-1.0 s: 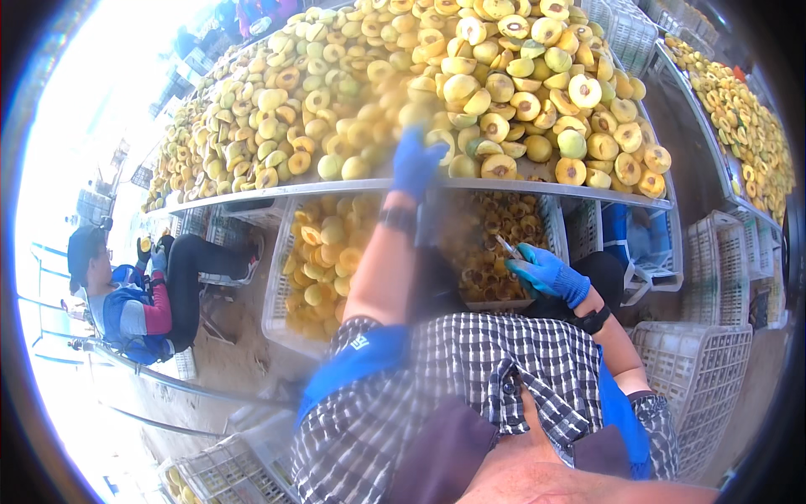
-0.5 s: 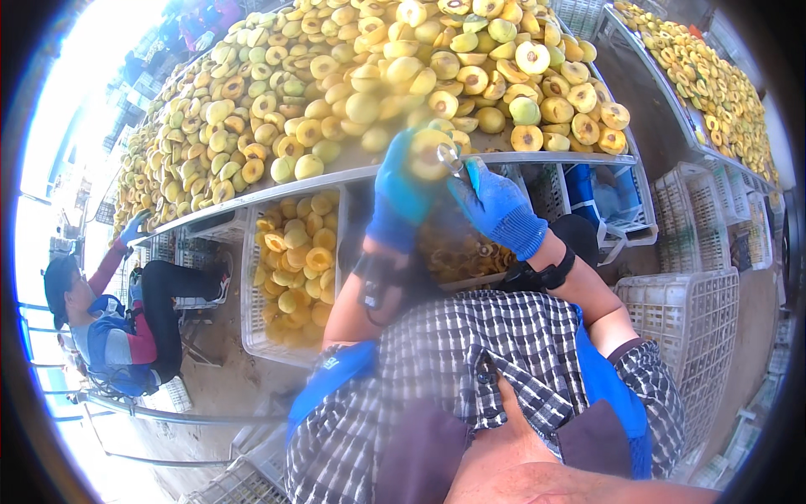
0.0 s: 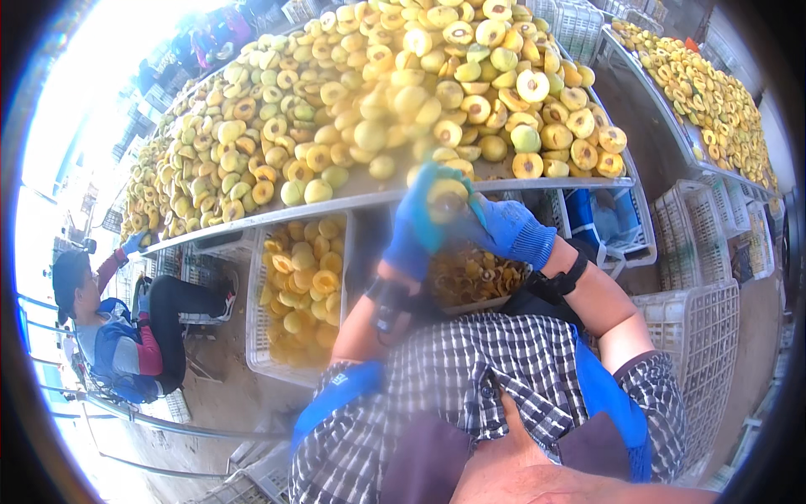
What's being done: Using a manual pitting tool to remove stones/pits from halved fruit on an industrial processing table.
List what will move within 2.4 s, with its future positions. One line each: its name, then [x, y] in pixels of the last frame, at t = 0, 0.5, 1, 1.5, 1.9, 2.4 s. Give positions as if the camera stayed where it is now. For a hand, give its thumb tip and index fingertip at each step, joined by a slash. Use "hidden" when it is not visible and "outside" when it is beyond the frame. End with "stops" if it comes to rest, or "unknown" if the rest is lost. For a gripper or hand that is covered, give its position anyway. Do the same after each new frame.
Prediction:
yellow peach half: [447, 199] [445, 201] [442, 207] [447, 211] [453, 211] [356, 219]
metal pitting tool: [474, 209] [473, 211] [467, 231] [454, 227] [453, 233] [492, 270]
left hand: [456, 191]/[448, 161] [460, 192]/[459, 174] [449, 188]/[452, 181] [447, 179]/[460, 173] [439, 175]/[458, 175] [355, 205]/[354, 192]
right hand: [471, 222]/[474, 200] [469, 220]/[474, 201] [458, 236]/[452, 223] [461, 231]/[449, 244] [454, 241]/[442, 234] [502, 279]/[494, 263]

